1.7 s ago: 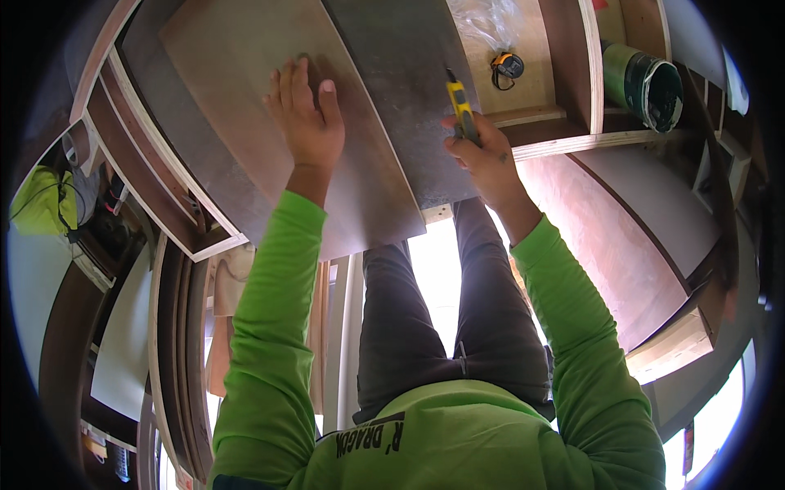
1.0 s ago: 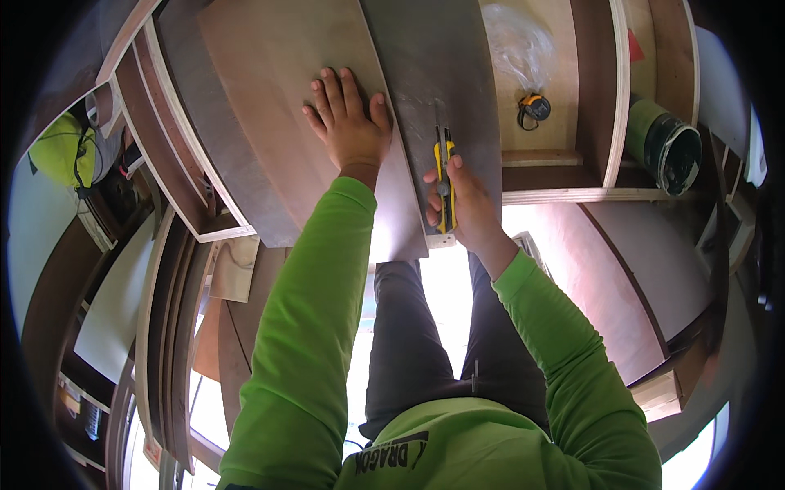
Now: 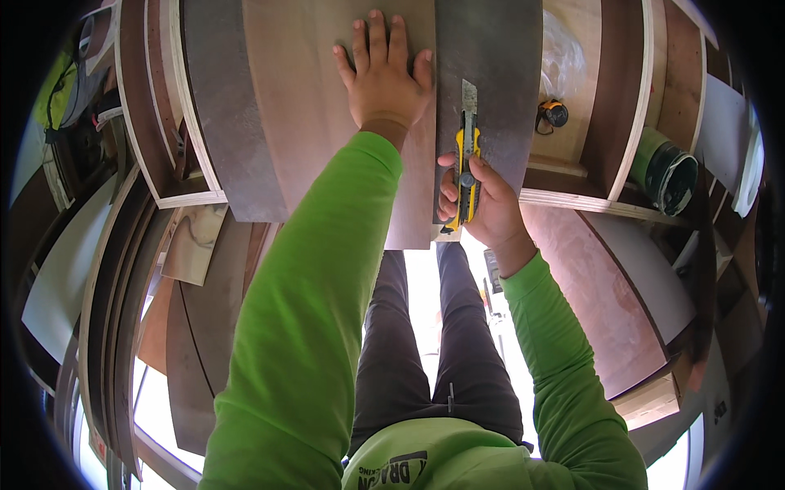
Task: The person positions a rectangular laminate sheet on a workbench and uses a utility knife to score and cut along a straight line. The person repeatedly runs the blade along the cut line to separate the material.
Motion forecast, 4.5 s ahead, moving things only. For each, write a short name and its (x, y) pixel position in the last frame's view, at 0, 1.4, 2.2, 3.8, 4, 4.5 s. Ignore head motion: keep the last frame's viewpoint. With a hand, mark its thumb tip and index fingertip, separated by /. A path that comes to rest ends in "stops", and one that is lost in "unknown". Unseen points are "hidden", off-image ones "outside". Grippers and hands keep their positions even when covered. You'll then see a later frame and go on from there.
yellow and black utility knife: (466, 167) (444, 151) (480, 204) (459, 233) (458, 231) (455, 225)
left hand: (426, 53)/(395, 18) (424, 54)/(392, 16) (451, 199)/(450, 187) (442, 252)/(441, 265) (451, 255)/(444, 271) (451, 241)/(452, 259)
right hand: (475, 159)/(448, 159) (443, 130)/(433, 153) (478, 193)/(467, 194) (458, 231)/(444, 216) (469, 224)/(446, 214) (464, 232)/(450, 210)

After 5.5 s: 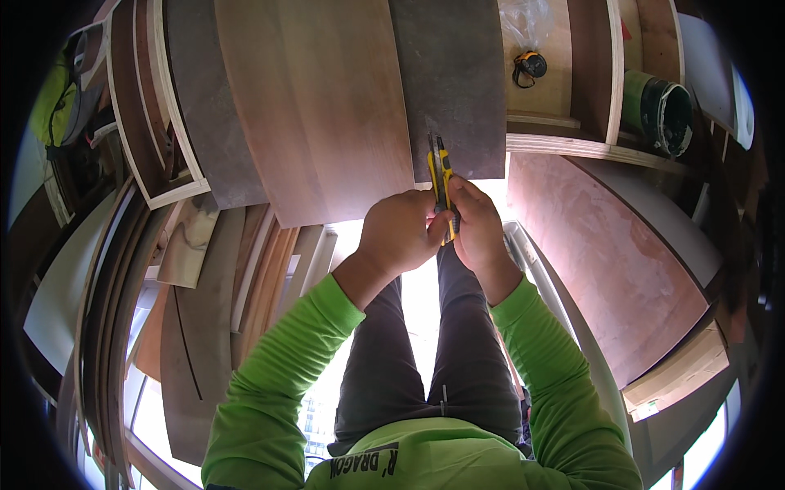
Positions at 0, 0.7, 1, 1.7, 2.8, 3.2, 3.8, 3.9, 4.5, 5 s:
yellow and black utility knife: (443, 186) (446, 186) (435, 185) (416, 138) (436, 217) (422, 115) (413, 68) (414, 72) (428, 228) (425, 96)
left hand: (449, 217)/(429, 221) (383, 56)/(358, 24) (387, 57)/(360, 25) (386, 59)/(364, 27) (384, 59)/(361, 27) (386, 63)/(362, 31) (385, 66)/(367, 33) (385, 65)/(367, 33) (383, 60)/(365, 28) (383, 65)/(363, 34)
right hand: (452, 184)/(435, 189) (447, 180)/(433, 189) (438, 181)/(425, 193) (411, 135)/(410, 155) (435, 215)/(430, 229) (415, 92)/(419, 111) (391, 53)/(401, 46) (391, 58)/(402, 52) (422, 213)/(430, 228) (418, 73)/(420, 89)

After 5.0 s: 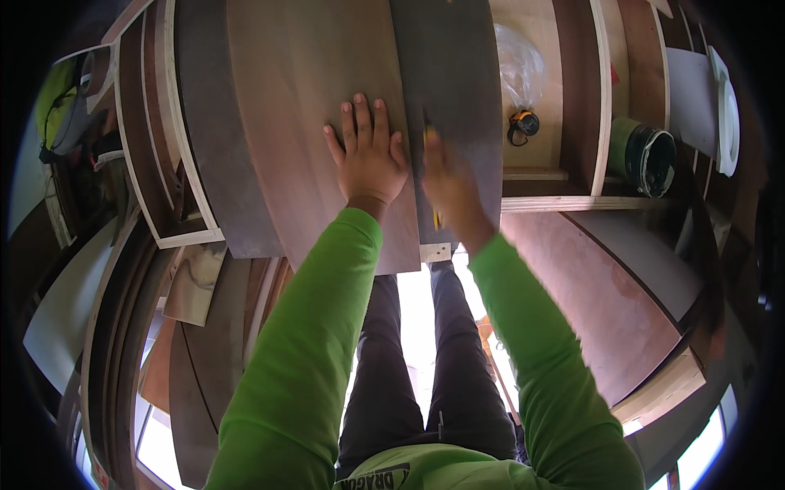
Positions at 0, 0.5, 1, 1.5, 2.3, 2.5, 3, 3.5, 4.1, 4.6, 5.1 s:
yellow and black utility knife: (432, 167) (414, 72) (430, 235) (422, 154) (430, 280) (429, 283) (425, 135) (415, 125) (431, 280) (431, 171) (419, 106)
right hand: (427, 146)/(426, 158) (399, 44)/(402, 48) (420, 209)/(427, 217) (405, 134)/(415, 129) (425, 268)/(432, 280) (427, 275)/(432, 285) (413, 112)/(416, 112) (398, 104)/(409, 98) (425, 273)/(432, 282) (420, 149)/(426, 151) (402, 89)/(408, 85)

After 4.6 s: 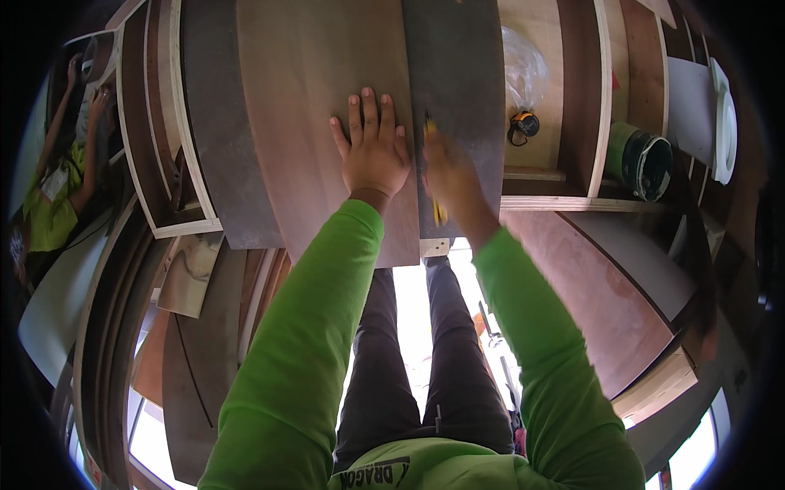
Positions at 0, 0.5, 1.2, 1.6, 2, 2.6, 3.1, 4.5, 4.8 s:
yellow and black utility knife: (434, 167) (424, 102) (430, 282) (456, 227) (431, 84) (414, 15) (414, 23) (422, 121) (432, 192)
right hand: (425, 144)/(430, 147) (409, 85)/(414, 82) (425, 278)/(431, 284) (455, 221)/(448, 231) (428, 70)/(426, 91) outside/(413, 11) (395, 4)/(406, 6) (409, 88)/(417, 110) (427, 161)/(430, 180)

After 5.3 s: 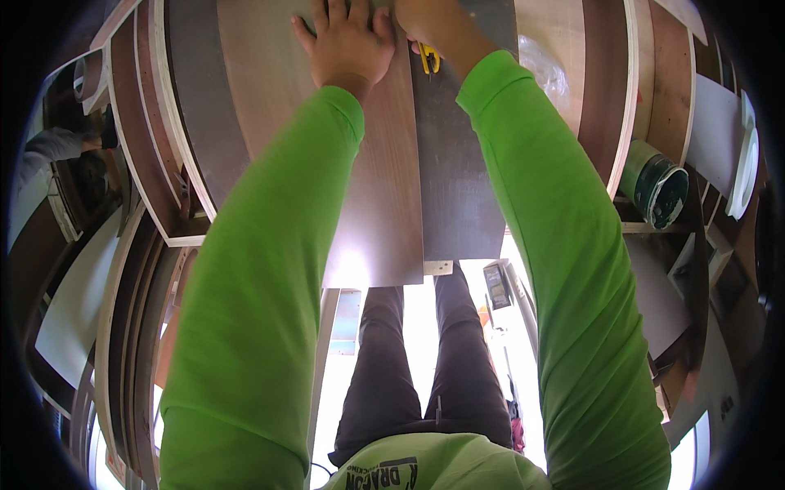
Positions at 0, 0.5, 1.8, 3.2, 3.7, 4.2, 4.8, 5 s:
yellow and black utility knife: (418, 27) (429, 248) (424, 115) (414, 45) (431, 255) (446, 241) (426, 226) (433, 289)
right hand: (403, 21)/(405, 10) (425, 232)/(431, 244) (407, 91)/(416, 97) (393, 17)/(399, 20) (428, 244)/(435, 252) (443, 218)/(444, 237) (420, 211)/(425, 223) (430, 279)/(437, 288)

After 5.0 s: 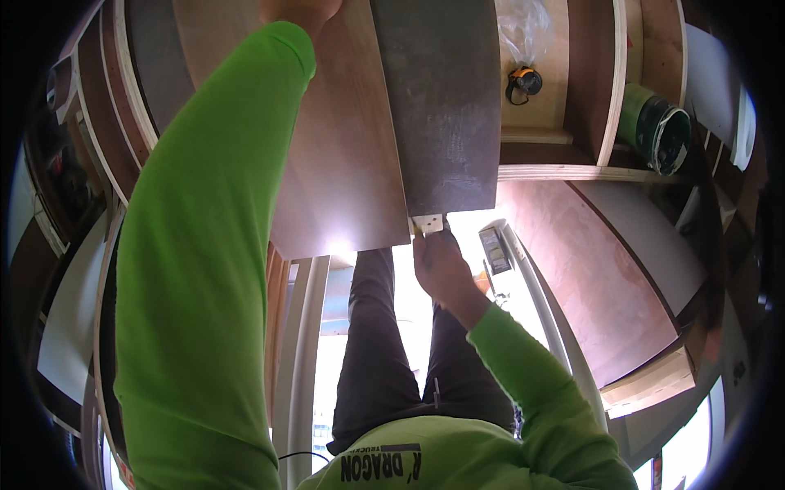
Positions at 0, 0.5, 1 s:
yellow and black utility knife: (422, 250) (460, 268) (477, 214)
right hand: (418, 238)/(427, 249) (445, 258)/(450, 268) (458, 211)/(458, 207)

